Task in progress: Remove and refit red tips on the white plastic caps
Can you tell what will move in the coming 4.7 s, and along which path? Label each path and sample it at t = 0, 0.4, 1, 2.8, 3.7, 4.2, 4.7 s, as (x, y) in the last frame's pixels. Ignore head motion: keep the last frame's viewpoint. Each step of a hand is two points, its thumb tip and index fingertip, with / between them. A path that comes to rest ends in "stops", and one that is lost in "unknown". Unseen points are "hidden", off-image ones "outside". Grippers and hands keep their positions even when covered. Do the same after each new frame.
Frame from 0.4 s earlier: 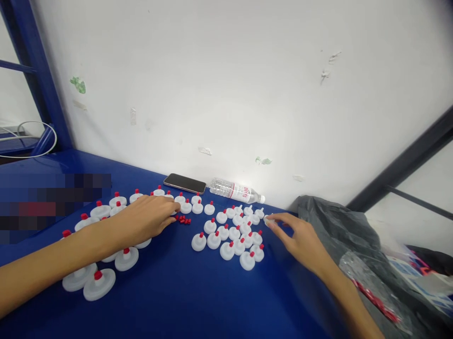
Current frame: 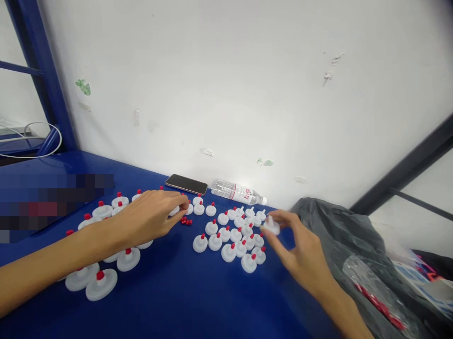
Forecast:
white plastic cap: (271, 227) (230, 265) (229, 268) (202, 296) (206, 270) stops
small red tip: hidden hidden hidden (200, 281) (209, 262) stops
left hand: (182, 209)/(182, 215) (207, 254)/(221, 259) (213, 265)/(224, 267) (186, 267)/(190, 279) (172, 218)/(175, 227) (169, 216)/(170, 226) (177, 217)/(183, 224)
right hand: (265, 229)/(268, 219) (225, 273)/(225, 260) (223, 278)/(224, 270) (191, 312)/(212, 302) (273, 215)/(271, 211) (268, 222)/(265, 216) (271, 223)/(268, 217)

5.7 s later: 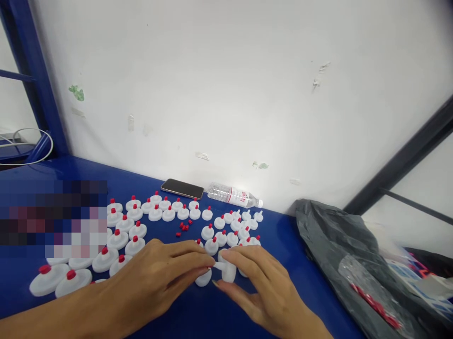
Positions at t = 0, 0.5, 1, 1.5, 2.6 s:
white plastic cap: (227, 270) (222, 280) (214, 297) (271, 226) (258, 240)
small red tip: hidden (206, 272) (252, 235) (270, 220) hidden
left hand: (205, 268)/(216, 268) (194, 275)/(200, 293) (183, 293)/(195, 307) (172, 236)/(174, 236) (191, 229)/(193, 230)
right hand: (223, 284)/(221, 259) (218, 292)/(215, 268) (214, 299)/(208, 282) (268, 220)/(272, 223) (264, 223)/(260, 215)

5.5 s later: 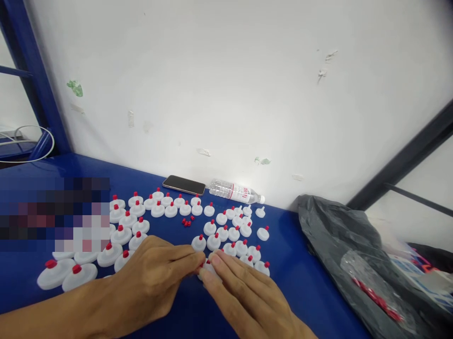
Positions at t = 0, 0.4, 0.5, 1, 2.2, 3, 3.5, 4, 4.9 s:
white plastic cap: (210, 268) (221, 260) (221, 260) (218, 283) (252, 243) (263, 241) (261, 242) stops
white plastic cap: hidden hidden hidden hidden (248, 211) (248, 211) (248, 211) (254, 215) (220, 256)
small red tip: hidden (204, 259) (205, 261) (202, 279) hidden (266, 235) hidden hidden hidden
right hand: (227, 295)/(205, 277) (221, 270)/(227, 236) (218, 272)/(221, 242) (215, 288)/(213, 270) (252, 245)/(248, 233) (262, 233)/(261, 238) (255, 228)/(246, 218) (260, 223)/(252, 215) (229, 266)/(219, 264)

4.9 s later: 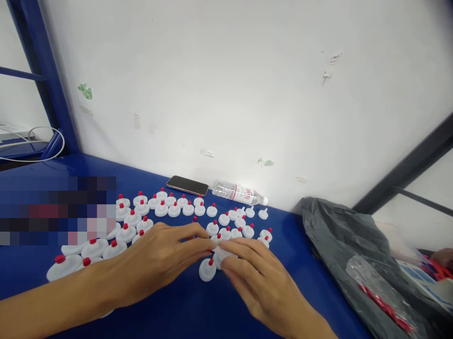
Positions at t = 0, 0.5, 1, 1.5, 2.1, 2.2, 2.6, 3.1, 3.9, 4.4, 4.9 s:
white plastic cap: (222, 257) (222, 256) (219, 259) (216, 270) (253, 232) (278, 214) (279, 220) (270, 225) (264, 229) stops
white plastic cap: (263, 215) (263, 215) (263, 215) (263, 215) (263, 215) (263, 215) (263, 215) (263, 215) (262, 218) (276, 215) (222, 248)
small red tip: hidden (209, 251) (206, 255) (203, 263) (260, 213) (268, 207) (276, 214) (273, 220) (270, 222) stops
left hand: (203, 252)/(214, 251) (205, 254)/(216, 247) (188, 249)/(204, 261) (185, 258)/(197, 279) (194, 226)/(196, 237) (189, 218)/(190, 230) (183, 238)/(186, 239) (178, 238)/(179, 248) (187, 234)/(189, 243) (193, 225)/(195, 229) (207, 235)/(208, 239)
right hand: (230, 268)/(221, 265) (229, 270)/(225, 260) (222, 272)/(220, 242) (223, 275)/(215, 255) (257, 236)/(251, 222) (274, 220)/(276, 210) (276, 219)/(277, 218) (269, 225)/(272, 229) (270, 219)/(259, 212) (272, 216)/(268, 207) (233, 263)/(217, 258)

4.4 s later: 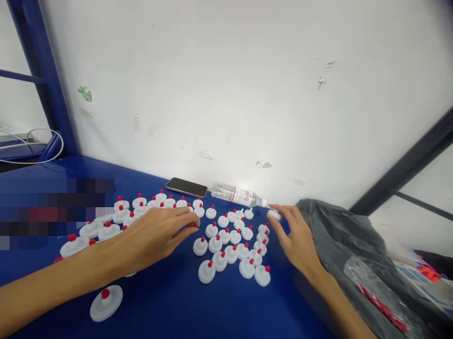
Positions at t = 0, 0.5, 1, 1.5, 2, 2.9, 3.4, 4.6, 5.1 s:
white plastic cap: (274, 216) (222, 248) (218, 262) (218, 276) (214, 286) (282, 215) (267, 224) hidden (266, 224)
white plastic cap: (248, 215) (248, 215) (248, 215) (248, 215) (248, 215) (248, 215) (248, 215) (257, 218) (216, 245)
small red tip: hidden (207, 234) (208, 255) (206, 262) (247, 234) (282, 208) hidden hidden (270, 219)
left hand: (192, 226)/(195, 230) (206, 236)/(208, 240) (210, 253)/(214, 259) (195, 258)/(199, 275) (171, 277)/(188, 291) (172, 230)/(186, 230) (165, 235)/(189, 233) (196, 229)/(198, 235) (205, 244)/(205, 244)
right hand: (271, 217)/(267, 208) (232, 264)/(217, 258) (227, 272)/(216, 272) (229, 276)/(217, 268) (228, 289)/(212, 280) (278, 212)/(279, 210) (270, 214)/(264, 214) (254, 221)/(249, 213) (228, 260)/(218, 261)

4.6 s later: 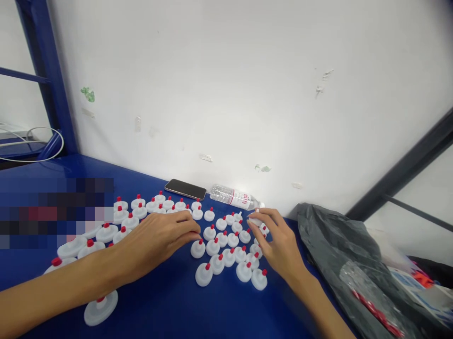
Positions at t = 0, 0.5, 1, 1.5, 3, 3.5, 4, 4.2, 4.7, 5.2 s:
white plastic cap: (255, 221) (213, 248) (218, 255) (214, 268) (250, 228) hidden hidden hidden hidden hidden
white plastic cap: (238, 217) (238, 217) (238, 217) (238, 217) (238, 217) (242, 214) (232, 237) (226, 238) (228, 237) (216, 251)
small red tip: hidden hidden (208, 254) (204, 282) hidden hidden hidden hidden hidden hidden
small red tip: hidden hidden (192, 223) (192, 223) hidden hidden hidden (217, 239) (217, 240) hidden
left hand: (194, 232)/(196, 238) (203, 247)/(203, 247) (205, 254)/(211, 259) (196, 284)/(216, 242) (192, 227)/(191, 221) (193, 218)/(193, 221) (206, 225)/(211, 227) (203, 230)/(213, 235) (214, 237)/(219, 235) (215, 267)/(227, 252)
right hand: (252, 224)/(247, 217) (226, 263)/(215, 264) (223, 266)/(211, 266) (224, 280)/(215, 299) (250, 213)/(247, 217) (242, 213)/(237, 217) (226, 239)/(222, 232) (222, 245)/(221, 241) (228, 246)/(224, 250) (217, 257)/(217, 249)

